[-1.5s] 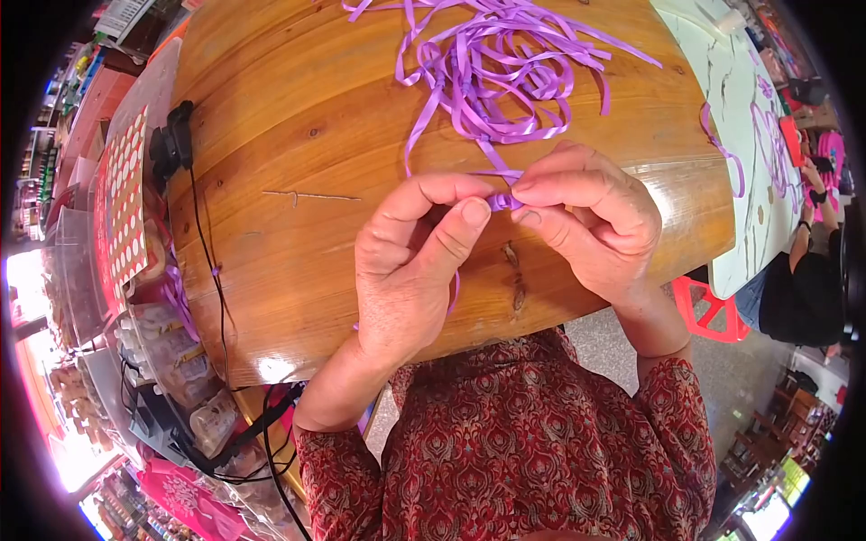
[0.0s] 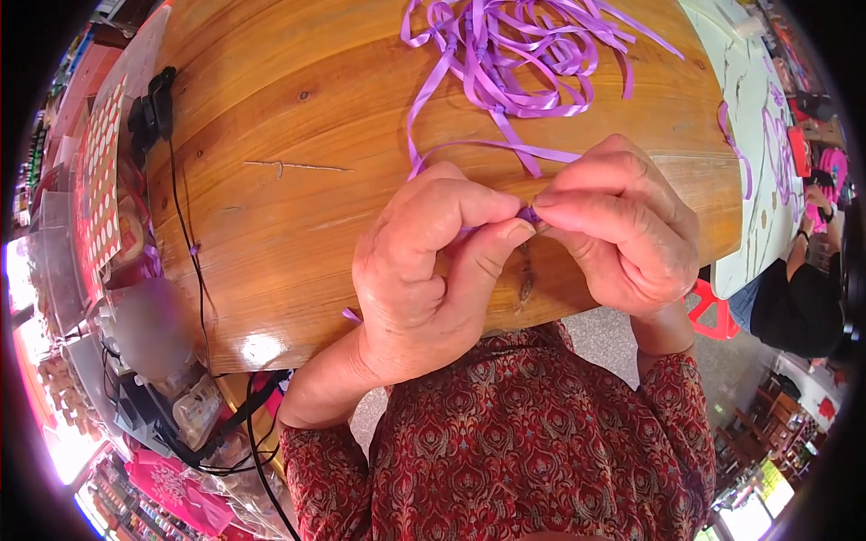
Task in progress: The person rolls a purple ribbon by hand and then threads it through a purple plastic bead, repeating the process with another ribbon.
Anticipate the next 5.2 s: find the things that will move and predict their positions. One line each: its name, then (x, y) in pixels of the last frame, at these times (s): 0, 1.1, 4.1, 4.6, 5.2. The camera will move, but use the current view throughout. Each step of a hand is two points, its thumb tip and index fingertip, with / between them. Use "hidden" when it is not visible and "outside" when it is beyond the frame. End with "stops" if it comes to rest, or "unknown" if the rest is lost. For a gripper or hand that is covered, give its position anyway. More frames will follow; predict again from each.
long purple satin ribbon: (525, 214) (532, 218) (423, 155) (397, 150) (459, 178)
short purple ribbon piece: (732, 145) (732, 145) (713, 136) (707, 139) (173, 287)
left hand: (516, 228)/(500, 208) (519, 233)/(513, 208) (486, 208)/(484, 210) (520, 200)/(514, 197) (540, 278)/(523, 265)
right hand: (543, 217)/(553, 197) (555, 241)/(556, 178) (726, 161)/(734, 150) (727, 144)/(720, 132) (60, 277)/(61, 260)

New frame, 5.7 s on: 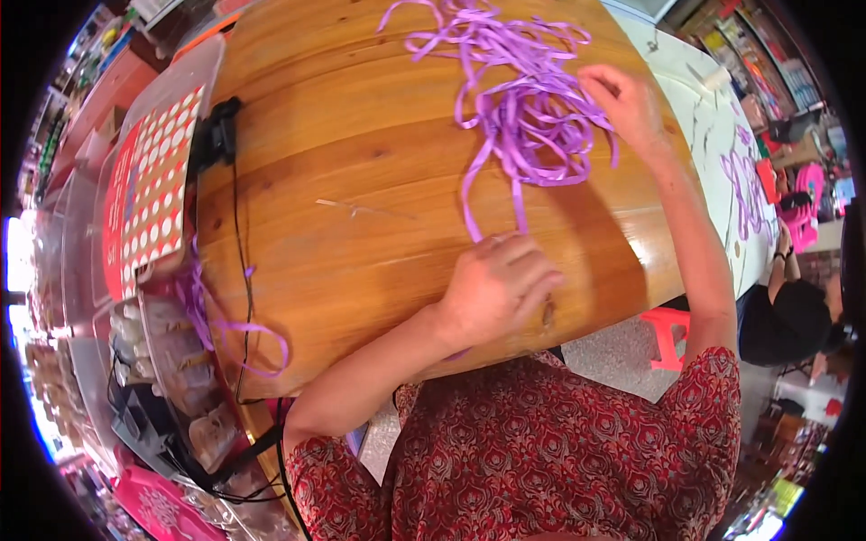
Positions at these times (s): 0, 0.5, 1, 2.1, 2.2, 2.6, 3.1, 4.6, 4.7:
long purple satin ribbon: (472, 227) (463, 229) (489, 219) (504, 181) (512, 192) (483, 196) (485, 199) (525, 198) (526, 197)
left hand: (554, 280)/(545, 278) (433, 165)/(439, 172) (468, 145)/(454, 123) (570, 164)/(576, 149) (565, 169)/(574, 166) (534, 199)/(535, 188) (534, 195)/(530, 187) (548, 203)/(551, 192) (550, 203)/(552, 191)
right hand: (580, 83)/(577, 72) (497, 99)/(490, 89) (518, 88)/(499, 83) (583, 191)/(589, 174) (590, 192)/(597, 174) (587, 202)/(596, 188) (587, 231)/(588, 203) (598, 228)/(598, 215) (598, 234)/(597, 220)

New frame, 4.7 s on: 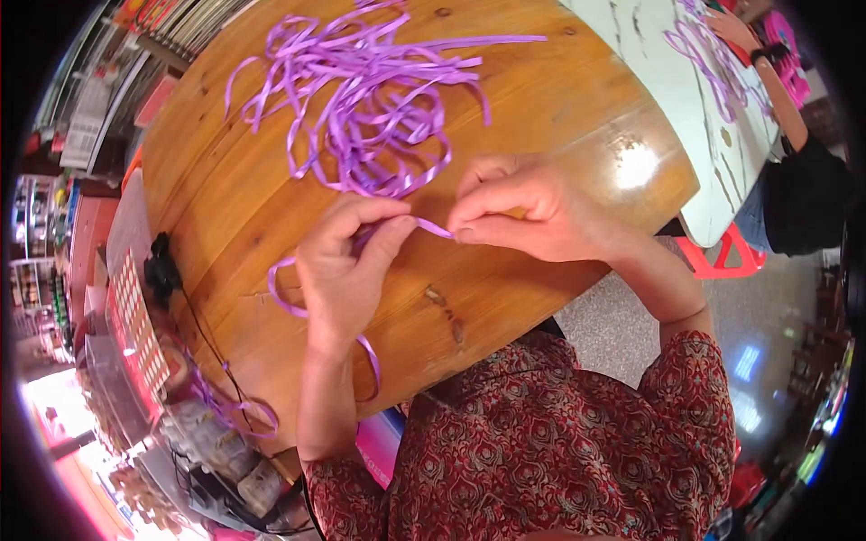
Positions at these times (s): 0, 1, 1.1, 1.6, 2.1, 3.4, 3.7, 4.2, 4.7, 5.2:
long purple satin ribbon: (360, 241) (318, 261) (320, 260) (295, 264) (297, 264) (294, 258) (298, 256) (297, 255) (307, 255) (309, 255)
left hand: (404, 222)/(400, 210) (416, 225)/(412, 211) (416, 227)/(414, 213) (401, 222)/(403, 213) (400, 220)/(399, 214) (388, 230)/(388, 214) (405, 234)/(398, 213) (398, 222)/(395, 209) (404, 226)/(412, 218) (398, 227)/(404, 229)
right hand: (472, 235)/(458, 223) (439, 222)/(417, 191) (437, 229)/(416, 195) (452, 238)/(405, 215) (423, 228)/(409, 206) (420, 212)/(404, 211) (439, 207)/(431, 199) (419, 233)/(385, 183) (436, 225)/(421, 211) (457, 210)/(437, 204)

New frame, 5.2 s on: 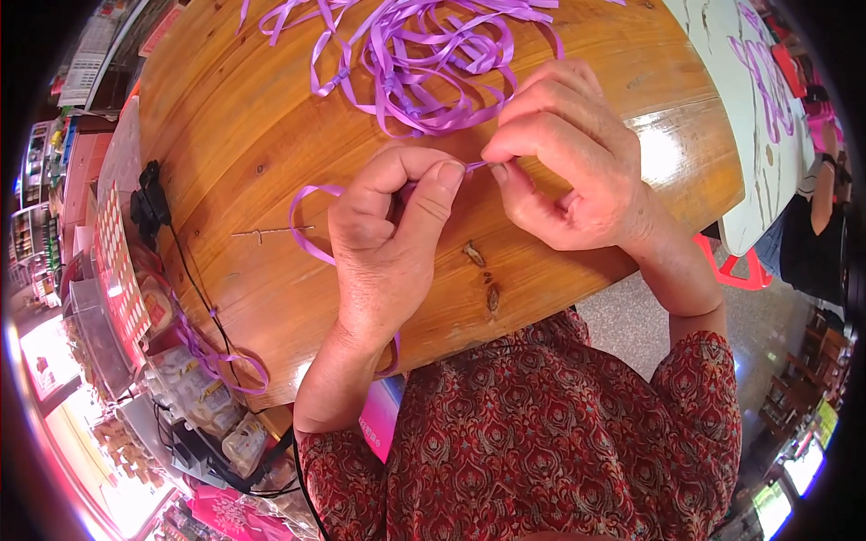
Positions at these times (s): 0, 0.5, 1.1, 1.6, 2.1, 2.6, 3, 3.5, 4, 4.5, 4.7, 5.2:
long purple satin ribbon: (327, 189) (329, 186) (310, 185) (409, 202) (446, 169) (140, 187) (353, 182) (300, 230) (320, 226) (309, 211) (306, 208) (296, 204)
left hand: (447, 166)/(453, 171) (441, 167)/(448, 171) (417, 162)/(426, 163) (398, 156)/(408, 157) (468, 173)/(484, 160) (80, 246)/(78, 221) (197, 211)/(194, 203) (412, 196)/(417, 193) (442, 179)/(459, 165) (420, 193)/(421, 178) (414, 192)/(417, 174) (393, 188)/(393, 172)
right hand: (521, 159)/(507, 147) (490, 174)/(471, 146) (499, 172)/(496, 151) (490, 178)/(477, 122) (630, 41)/(606, 11) (413, 264)/(381, 244) (572, 118)/(558, 105) (516, 168)/(495, 142) (471, 183)/(444, 151) (506, 161)/(462, 118) (479, 189)/(445, 149) (485, 175)/(460, 144)

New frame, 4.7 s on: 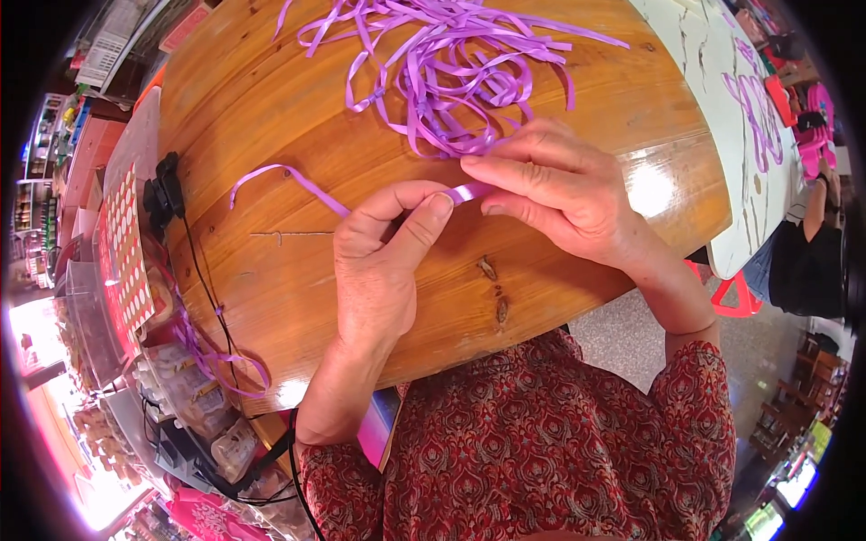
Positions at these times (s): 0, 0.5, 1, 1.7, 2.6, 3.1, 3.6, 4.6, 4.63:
long purple satin ribbon: (341, 210) (332, 205) (343, 208) (343, 212) (360, 232) (359, 230) (346, 219) (356, 227) (355, 225)
left hand: (442, 205)/(445, 190) (425, 199)/(426, 185) (442, 210)/(442, 191) (449, 206)/(443, 198) (474, 216)/(469, 195) (463, 212)/(463, 201) (445, 213)/(447, 200) (460, 215)/(453, 214) (460, 215)/(453, 213)
right hand: (498, 207)/(475, 169) (504, 195)/(487, 166) (486, 213)/(467, 173) (512, 216)/(506, 210) (492, 206)/(463, 184) (479, 226)/(461, 189) (492, 238)/(452, 218) (478, 208)/(478, 201) (477, 205)/(477, 200)

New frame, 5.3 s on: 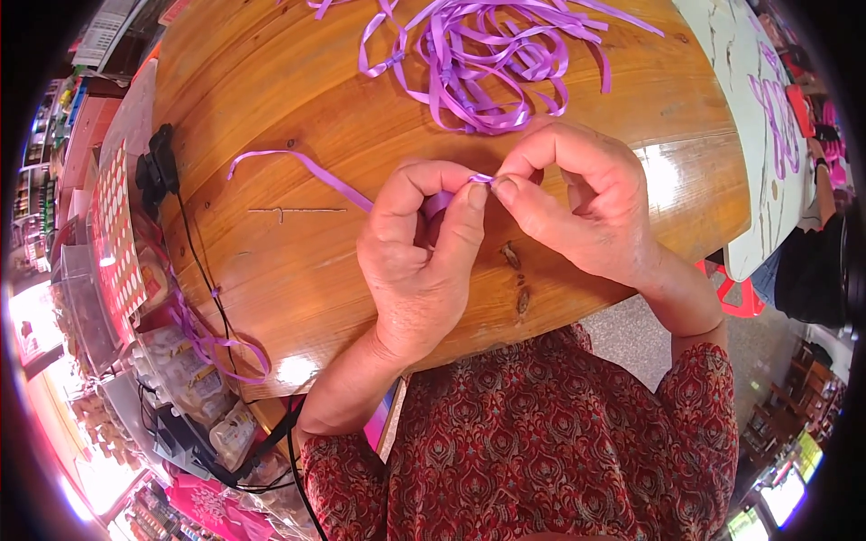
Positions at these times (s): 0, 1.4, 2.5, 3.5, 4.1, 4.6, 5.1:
long purple satin ribbon: (367, 206) (353, 195) (348, 198) (333, 195) (355, 206) stops
left hand: (478, 190)/(470, 184) (468, 178)/(471, 174) (469, 175)/(461, 165) (483, 186)/(480, 165) (478, 180)/(477, 164) (484, 187)/(481, 168) (470, 179)/(476, 172)
right hand: (509, 189)/(513, 186) (543, 146)/(526, 106) (537, 169)/(505, 124) (568, 213)/(570, 209) (513, 188)/(483, 149) (511, 178)/(490, 150) (517, 178)/(484, 143)

